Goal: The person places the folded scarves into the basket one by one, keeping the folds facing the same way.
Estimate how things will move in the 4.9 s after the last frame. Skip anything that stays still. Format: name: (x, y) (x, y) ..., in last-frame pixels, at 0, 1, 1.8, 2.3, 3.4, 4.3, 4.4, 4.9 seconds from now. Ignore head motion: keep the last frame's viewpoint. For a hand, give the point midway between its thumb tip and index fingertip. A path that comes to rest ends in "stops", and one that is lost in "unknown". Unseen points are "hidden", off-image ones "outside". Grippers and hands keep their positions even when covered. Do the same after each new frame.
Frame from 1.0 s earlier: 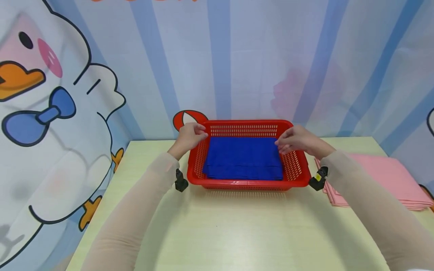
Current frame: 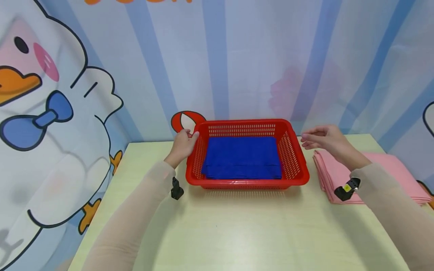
left hand: (196, 132) (198, 139) stops
right hand: (295, 136) (315, 157) (316, 182) (318, 187) (319, 184) stops

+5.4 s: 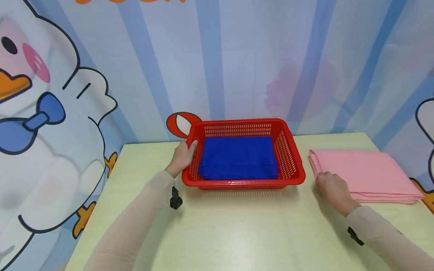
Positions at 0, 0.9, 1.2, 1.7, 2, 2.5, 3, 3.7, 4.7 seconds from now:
folded pink scarf: (365, 174) (364, 175) (363, 176) (362, 177) (362, 178) (361, 181) (361, 183) (362, 185) (364, 194)
right hand: (313, 182) (312, 182) (312, 184) (313, 186) (312, 189) (313, 190) (313, 193) (315, 198) (319, 208)

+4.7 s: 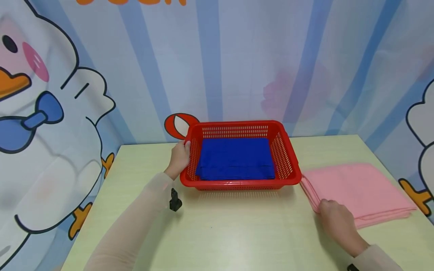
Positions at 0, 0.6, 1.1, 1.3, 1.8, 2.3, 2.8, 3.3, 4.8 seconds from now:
folded pink scarf: (357, 193) (358, 198) (358, 201) (358, 202) (358, 204) (358, 208) (357, 213) (357, 215) (350, 222)
right hand: (314, 207) (315, 213) (314, 217) (315, 218) (315, 221) (314, 225) (314, 229) (312, 230) (301, 234)

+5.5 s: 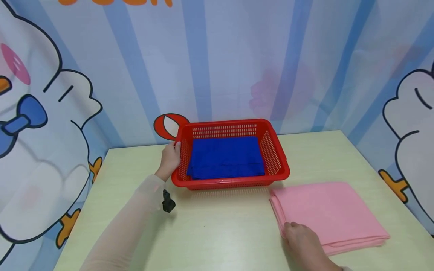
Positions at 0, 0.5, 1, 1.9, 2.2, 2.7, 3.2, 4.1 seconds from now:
folded pink scarf: (328, 215) (321, 218) (315, 219) (305, 221) (302, 222) (296, 224) (287, 225) (279, 227)
right hand: (284, 230) (276, 231) (270, 232) (261, 235) (257, 235) (251, 237) (241, 239) (232, 241)

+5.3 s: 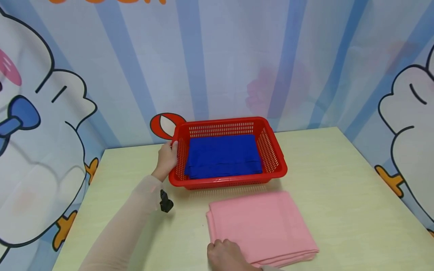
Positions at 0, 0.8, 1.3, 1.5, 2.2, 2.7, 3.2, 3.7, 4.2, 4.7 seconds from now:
folded pink scarf: (260, 229) (251, 231) (246, 233) stops
left hand: (180, 144) (180, 143) (180, 144) (180, 143) (176, 145) (169, 152) (166, 158) (168, 166) (171, 176) (183, 197)

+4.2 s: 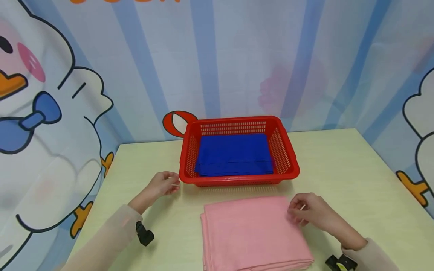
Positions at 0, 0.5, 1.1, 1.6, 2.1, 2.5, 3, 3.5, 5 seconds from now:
left hand: (182, 173) (192, 194) (201, 209) (203, 213) (207, 219) (208, 222) (208, 222) (208, 222) (213, 222)
right hand: (282, 206) (289, 204) (287, 209) (285, 212) (284, 214) (285, 217) stops

